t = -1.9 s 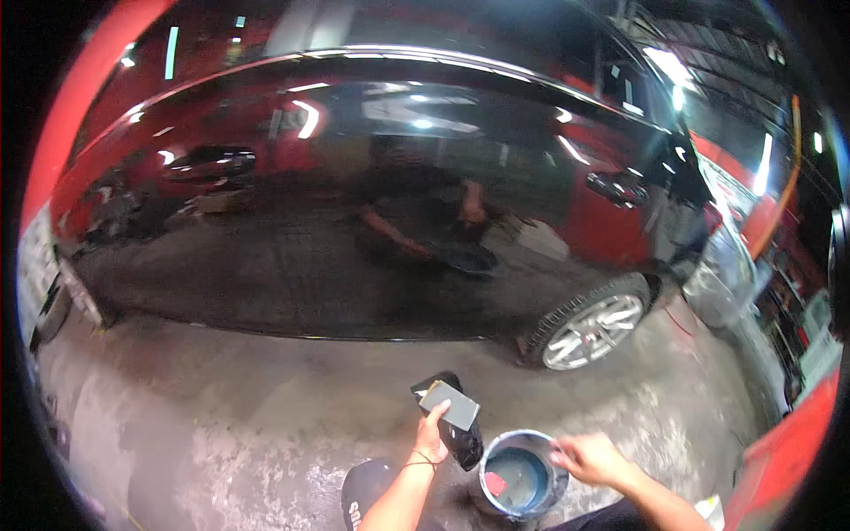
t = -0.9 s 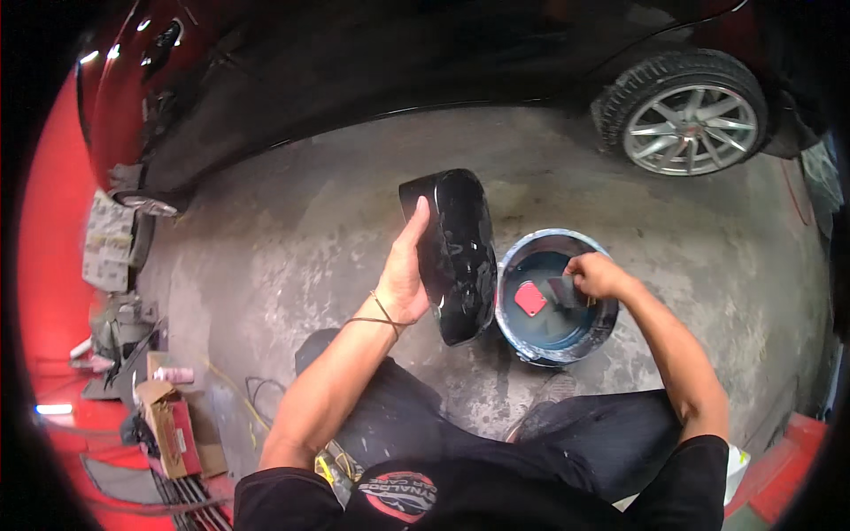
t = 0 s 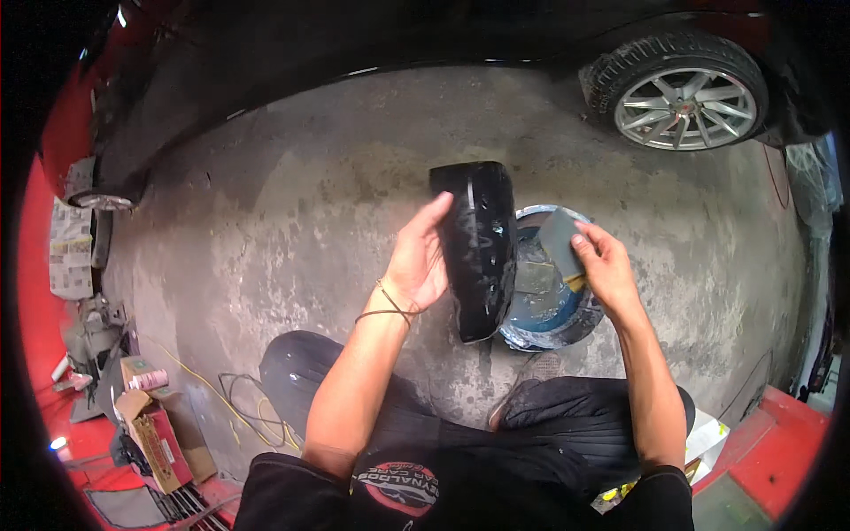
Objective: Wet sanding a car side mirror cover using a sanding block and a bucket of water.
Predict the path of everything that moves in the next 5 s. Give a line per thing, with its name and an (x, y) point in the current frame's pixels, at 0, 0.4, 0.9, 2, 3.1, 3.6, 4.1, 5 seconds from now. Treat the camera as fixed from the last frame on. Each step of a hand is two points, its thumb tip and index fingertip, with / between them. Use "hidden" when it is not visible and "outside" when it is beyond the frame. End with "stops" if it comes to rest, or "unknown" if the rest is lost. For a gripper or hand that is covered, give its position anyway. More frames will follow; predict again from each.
black side mirror cover: (477, 248) (447, 269) (465, 268) (477, 199) (483, 219) (496, 220) (511, 223) (499, 226)
grey and yellow sanding block: (560, 244) (526, 235) (558, 214) (518, 273) (506, 178) (494, 213) (535, 177) (514, 167)
left hand: (442, 190)/(488, 198) (423, 204)/(470, 215) (455, 212)/(496, 231) (470, 260)/(464, 234) (478, 273)/(475, 248) (490, 282)/(483, 254) (502, 286)/(496, 257) (498, 285)/(492, 255)
right hand: (577, 234)/(568, 225) (542, 234)/(533, 213) (574, 197)/(559, 185) (542, 258)/(533, 247) (521, 214)/(496, 176) (512, 248)/(489, 213) (540, 221)/(535, 168) (540, 203)/(518, 163)

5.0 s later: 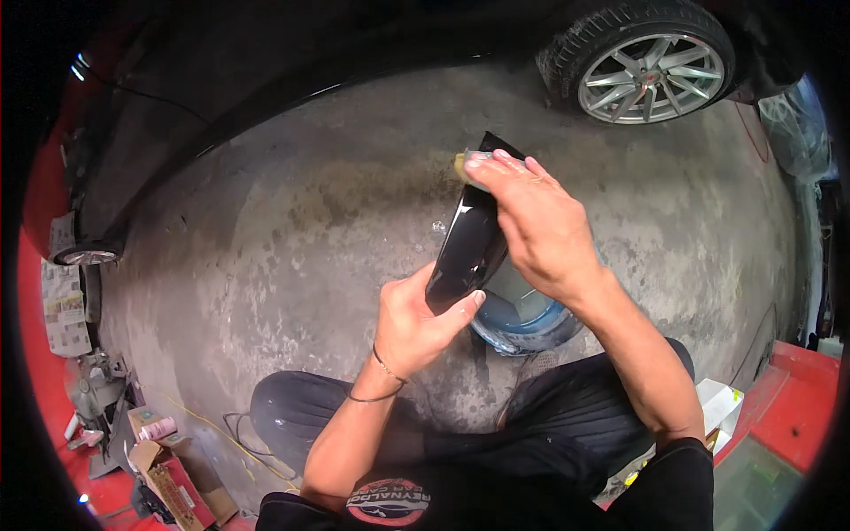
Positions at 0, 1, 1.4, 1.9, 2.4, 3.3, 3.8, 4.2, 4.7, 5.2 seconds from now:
black side mirror cover: (470, 232) (474, 184) (454, 230) (467, 234) (492, 186) (469, 242) (485, 232) (490, 234) (488, 222) (485, 233)
grey and yellow sanding block: (475, 169) (445, 224) (464, 195) (508, 165) (456, 243) (474, 179) (510, 145) (526, 140) (550, 155) (517, 138)
left hand: (476, 294)/(467, 263) (466, 292)/(458, 263) (461, 300)/(452, 268) (466, 309)/(461, 271) (464, 307)/(461, 277) (476, 298)/(461, 290) (493, 305)/(478, 288) (493, 305)/(478, 293) (472, 293)/(469, 282) (478, 298)/(468, 291)
right hand: (509, 202)/(478, 164) (465, 269)/(434, 223) (485, 243)/(449, 200) (522, 199)/(502, 148) (463, 295)/(442, 249) (472, 241)/(476, 169) (511, 187)/(510, 134) (529, 170)/(530, 127) (554, 176)/(546, 148) (531, 166)/(523, 133)

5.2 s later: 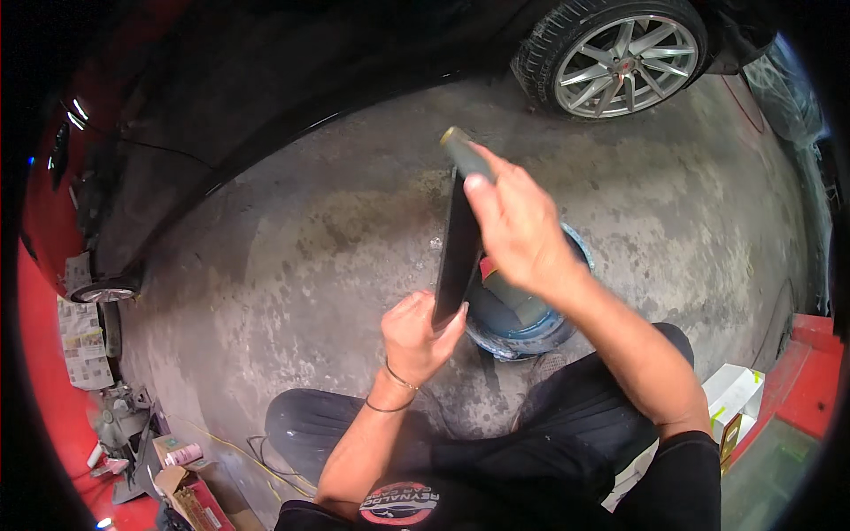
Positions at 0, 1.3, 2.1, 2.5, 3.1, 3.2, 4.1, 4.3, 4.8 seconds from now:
black side mirror cover: (460, 247) (442, 219) (395, 211) (377, 205) (401, 212) (407, 214) (428, 249) (417, 261) (443, 241)
grey and yellow sanding block: (466, 157) (413, 281) (517, 231) (512, 299) (399, 281) (415, 275) (447, 198) (421, 239) (486, 160)
left hand: (460, 307)/(448, 301) (431, 308)/(423, 282) (413, 271)/(404, 247) (395, 249)/(391, 237) (365, 255)/(392, 262) (364, 256)/(393, 265) (387, 263)/(412, 274) (384, 265)/(409, 277) (386, 257)/(401, 286)
right hand: (479, 180)/(474, 150) (441, 303)/(406, 267) (527, 209)/(538, 217) (511, 288)/(510, 278) (429, 295)/(380, 268) (427, 306)/(379, 281) (455, 235)/(428, 206) (439, 263)/(414, 236) (496, 169)/(480, 153)

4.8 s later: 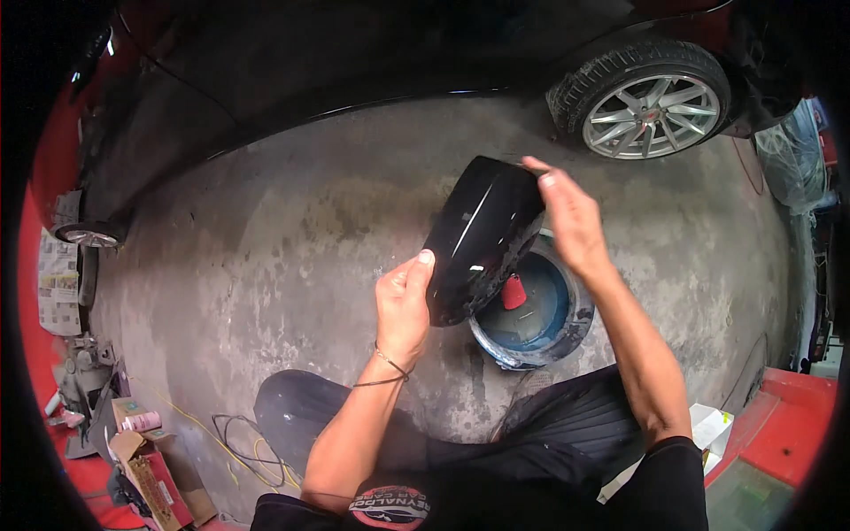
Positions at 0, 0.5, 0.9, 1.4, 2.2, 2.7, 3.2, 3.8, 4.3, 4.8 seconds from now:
black side mirror cover: (483, 239) (427, 209) (407, 217) (434, 223) (472, 236) (484, 244) (477, 255) (484, 234) (482, 233) (465, 243)
grey and yellow sanding block: (534, 173) (520, 295) (498, 303) (547, 315) (620, 333) (512, 253) (497, 236) (479, 248) (459, 273) (509, 212)
blue bucket: (531, 300) (531, 300) (531, 300) (526, 304) (609, 295) stops
left hand: (423, 245)/(433, 275) (368, 225)/(392, 220) (360, 227)/(389, 229) (398, 225)/(421, 225) (427, 235)/(452, 238) (435, 244)/(461, 256) (434, 253)/(449, 282) (424, 261)/(436, 286) (409, 262)/(422, 284) (399, 256)/(423, 258)
right hand: (543, 182)/(528, 165) (521, 283)/(524, 270) (500, 312)/(510, 284) (533, 294)/(538, 285) (617, 334)/(622, 336) (522, 277)/(502, 236) (507, 274)/(490, 240) (497, 278)/(477, 246) (488, 280)/(469, 253) (503, 259)/(486, 233)

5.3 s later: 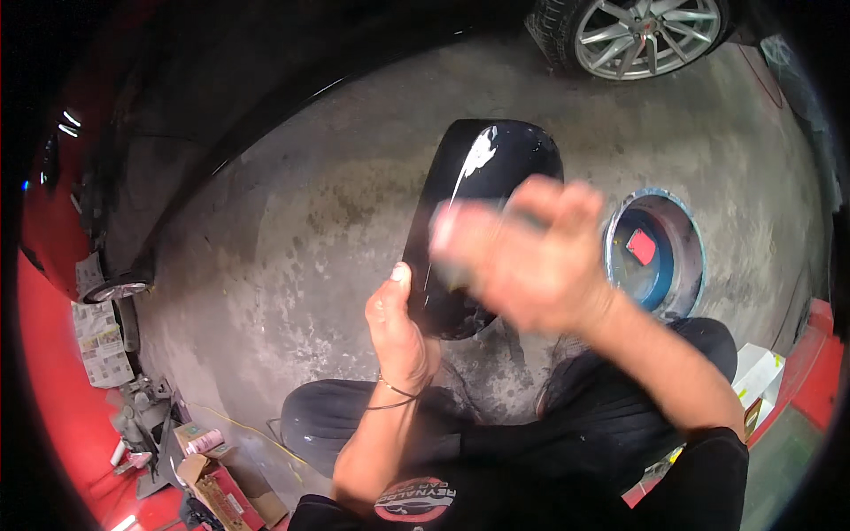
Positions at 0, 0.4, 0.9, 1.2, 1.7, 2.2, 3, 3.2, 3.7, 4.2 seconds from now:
black side mirror cover: (478, 199) (503, 215) (468, 266) (411, 237) (436, 270) (398, 239) (428, 228) (437, 221) (429, 228) (452, 258)
grey and yellow sanding block: (462, 242) (585, 142) (520, 180) (442, 297) (448, 196) (425, 294) (447, 322) (443, 292) (438, 318) (517, 182)
left hand: (397, 264)/(425, 265) (430, 273)/(456, 260) (418, 265)/(456, 229) (367, 257)/(412, 219) (380, 272)/(427, 225) (352, 255)/(411, 223) (470, 293)/(453, 244) (485, 298)/(479, 258) (481, 303)/(469, 274) (472, 310)/(467, 279)
right hand: (497, 252)/(476, 218) (573, 127)/(552, 123) (502, 200)/(490, 160) (459, 315)/(436, 257) (460, 266)/(436, 196) (452, 318)/(413, 263) (481, 330)/(428, 282) (492, 309)/(437, 258) (477, 320)/(428, 266) (563, 222)/(501, 165)

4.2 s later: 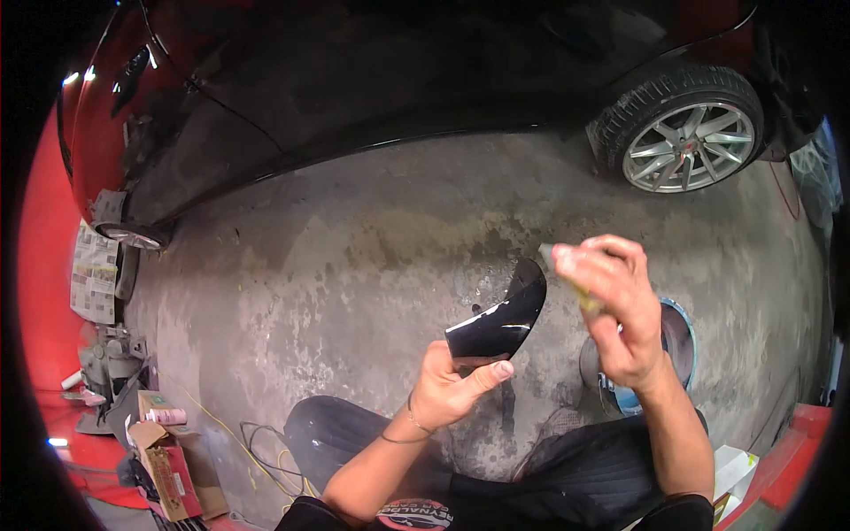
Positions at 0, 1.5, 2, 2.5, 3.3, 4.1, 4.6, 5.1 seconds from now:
black side mirror cover: (502, 321) (455, 308) (457, 324) (494, 322) (463, 318) (449, 343) (490, 360) (502, 320)
grey and yellow sanding block: (571, 276) (501, 302) (488, 323) (535, 263) (487, 308) (455, 328) (489, 295) (569, 280)
left hand: (509, 364)/(509, 340) (480, 335)/(486, 333) (487, 367)/(485, 344) (486, 332)/(503, 313) (435, 274)/(479, 274) (420, 285)/(457, 284) (435, 287)/(486, 282) (421, 301)/(482, 273)
right hand: (594, 311)/(565, 263) (521, 331)/(490, 286) (509, 353)/(479, 306) (552, 296)/(531, 252) (500, 334)/(483, 283) (487, 345)/(467, 303) (499, 345)/(485, 300) (569, 280)/(538, 286)

